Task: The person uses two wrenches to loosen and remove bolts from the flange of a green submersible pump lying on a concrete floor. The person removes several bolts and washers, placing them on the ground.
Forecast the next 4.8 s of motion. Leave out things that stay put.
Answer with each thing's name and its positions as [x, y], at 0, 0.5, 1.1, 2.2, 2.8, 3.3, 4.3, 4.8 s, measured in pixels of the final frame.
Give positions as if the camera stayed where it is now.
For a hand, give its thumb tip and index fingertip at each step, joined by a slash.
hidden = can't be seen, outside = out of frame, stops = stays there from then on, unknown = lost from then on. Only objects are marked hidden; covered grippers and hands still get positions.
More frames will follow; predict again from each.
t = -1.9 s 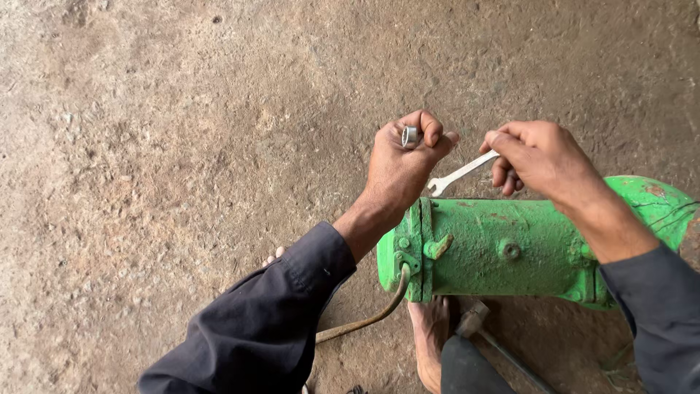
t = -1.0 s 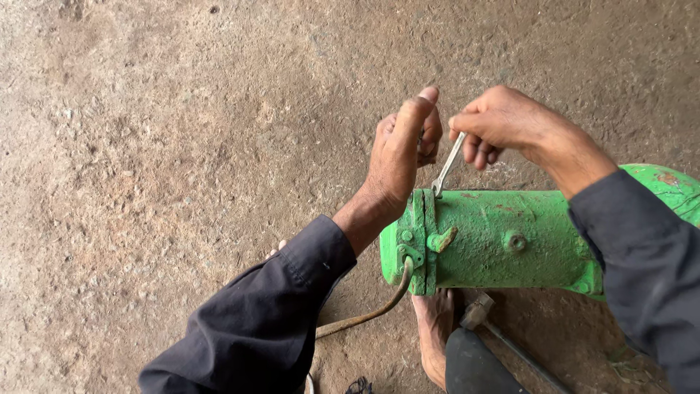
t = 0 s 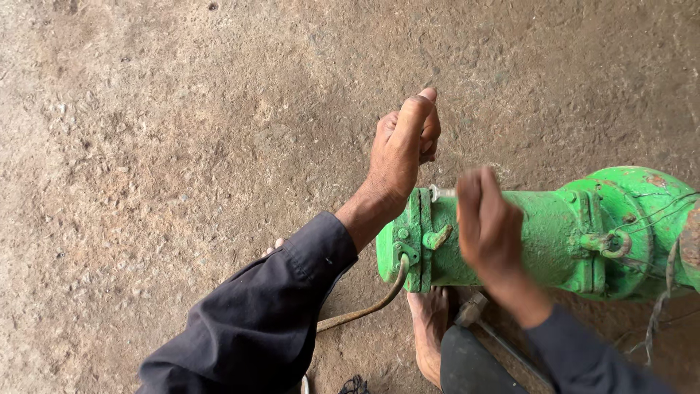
silver open-ended wrench: [450, 193] [481, 209] [505, 141] [442, 160] [436, 160] [459, 224] [441, 159] [433, 169]
left hand: [423, 92]/[415, 142] [423, 96]/[417, 144] [425, 95]/[419, 142] [418, 92]/[417, 138] [416, 89]/[416, 134] [421, 95]/[418, 141] [423, 86]/[429, 127] [419, 87]/[422, 128]
right hand: [473, 184]/[469, 201] [515, 208]/[499, 214] [527, 128]/[514, 128] [431, 118]/[446, 137] [435, 121]/[436, 150] [466, 238]/[460, 229] [438, 124]/[440, 160] [429, 139]/[430, 155]

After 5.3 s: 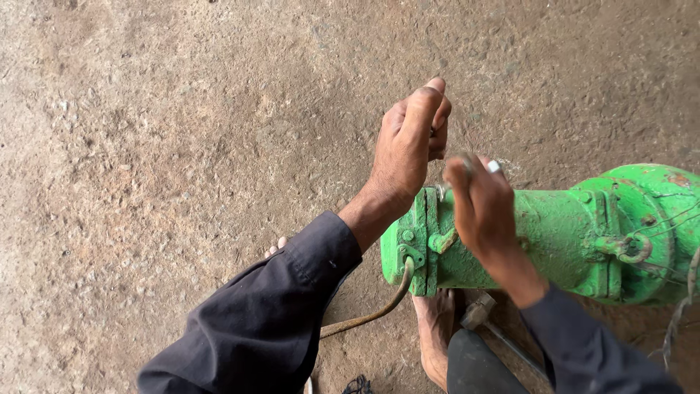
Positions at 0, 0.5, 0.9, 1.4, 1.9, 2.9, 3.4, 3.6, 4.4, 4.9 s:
silver open-ended wrench: [464, 172] [507, 204] [463, 150] [440, 169] [477, 214] [494, 201] [483, 217] [520, 211] [447, 156] [435, 171]
right hand: [458, 171]/[454, 183] [518, 212]/[503, 204] [468, 115]/[458, 145] [436, 123]/[439, 152] [491, 216]/[476, 209] [512, 198]/[514, 198] [494, 220]/[503, 213] [523, 214]/[529, 213] [447, 131]/[446, 154] [424, 142]/[428, 147]

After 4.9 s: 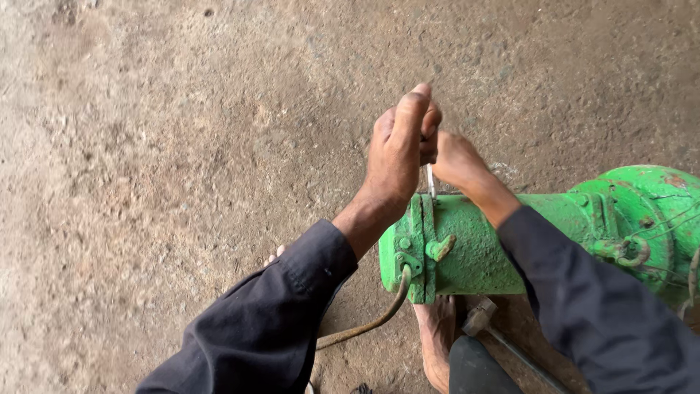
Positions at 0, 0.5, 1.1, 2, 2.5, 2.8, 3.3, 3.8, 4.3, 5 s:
silver open-ended wrench: [430, 174] [454, 229] [495, 175] [431, 173] [454, 233] [479, 221] [502, 174] [443, 161] [430, 170] [455, 238]
right hand: [418, 145]/[423, 150] [462, 237]/[456, 226] [508, 159]/[490, 171] [433, 135]/[428, 161] [457, 247]/[451, 233] [493, 231]/[480, 218] [529, 155]/[508, 169] [445, 129]/[440, 157] [426, 140]/[427, 166] [461, 260]/[456, 241]

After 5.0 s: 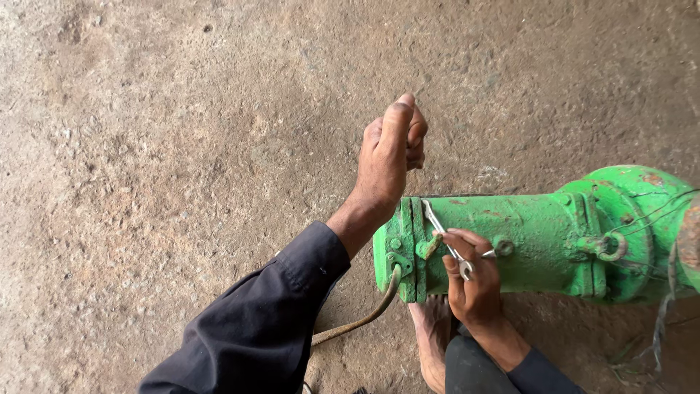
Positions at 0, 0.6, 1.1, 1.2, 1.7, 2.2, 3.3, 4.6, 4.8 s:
silver open-ended wrench: [446, 238] [460, 169] [431, 169] [428, 168] [424, 178] [444, 241] [423, 182] [488, 188] [453, 168]
right hand: [452, 258]/[448, 241] [468, 139]/[457, 162] [427, 141]/[428, 168] [423, 142]/[426, 167] [418, 140]/[426, 163] [445, 254]/[445, 242] [426, 148]/[422, 168] [510, 175]/[485, 184] [459, 141]/[449, 164]

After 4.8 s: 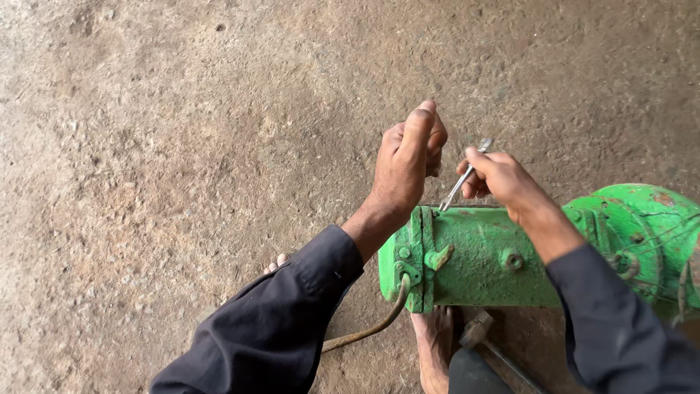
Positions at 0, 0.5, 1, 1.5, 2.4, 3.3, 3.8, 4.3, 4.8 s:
silver open-ended wrench: [465, 176] [435, 186] [430, 188] [468, 201] [480, 180] [461, 188] [495, 234] [449, 176] [434, 190]
right hand: [472, 149]/[461, 172] [429, 149]/[428, 174] [421, 166]/[430, 168] [458, 204]/[449, 209] [493, 153]/[476, 175] [469, 168]/[458, 182] [507, 236]/[490, 235] [449, 152]/[445, 179] [430, 152]/[430, 182]

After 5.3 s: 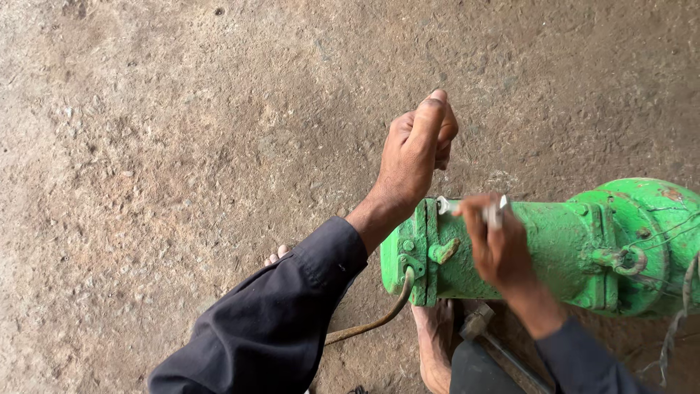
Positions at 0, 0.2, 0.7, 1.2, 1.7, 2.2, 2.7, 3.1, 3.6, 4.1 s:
silver open-ended wrench: [467, 209] [461, 245] [501, 182] [450, 165] [441, 175] [440, 178] [457, 213] [475, 232] [487, 229] [526, 203]
left hand: [433, 95]/[430, 145] [434, 95]/[431, 144] [430, 88]/[432, 136] [429, 85]/[431, 135] [429, 86]/[432, 135] [430, 88]/[431, 138] [435, 90]/[433, 141] [433, 85]/[433, 137] [424, 83]/[424, 133] [442, 90]/[436, 141]
right hand: [472, 211]/[468, 210] [460, 260]/[461, 245] [520, 163]/[501, 175] [448, 144]/[446, 168] [440, 141]/[440, 167] [445, 157]/[445, 167] [468, 218]/[460, 216] [494, 250]/[483, 233] [512, 243]/[501, 238] [546, 221]/[546, 209]

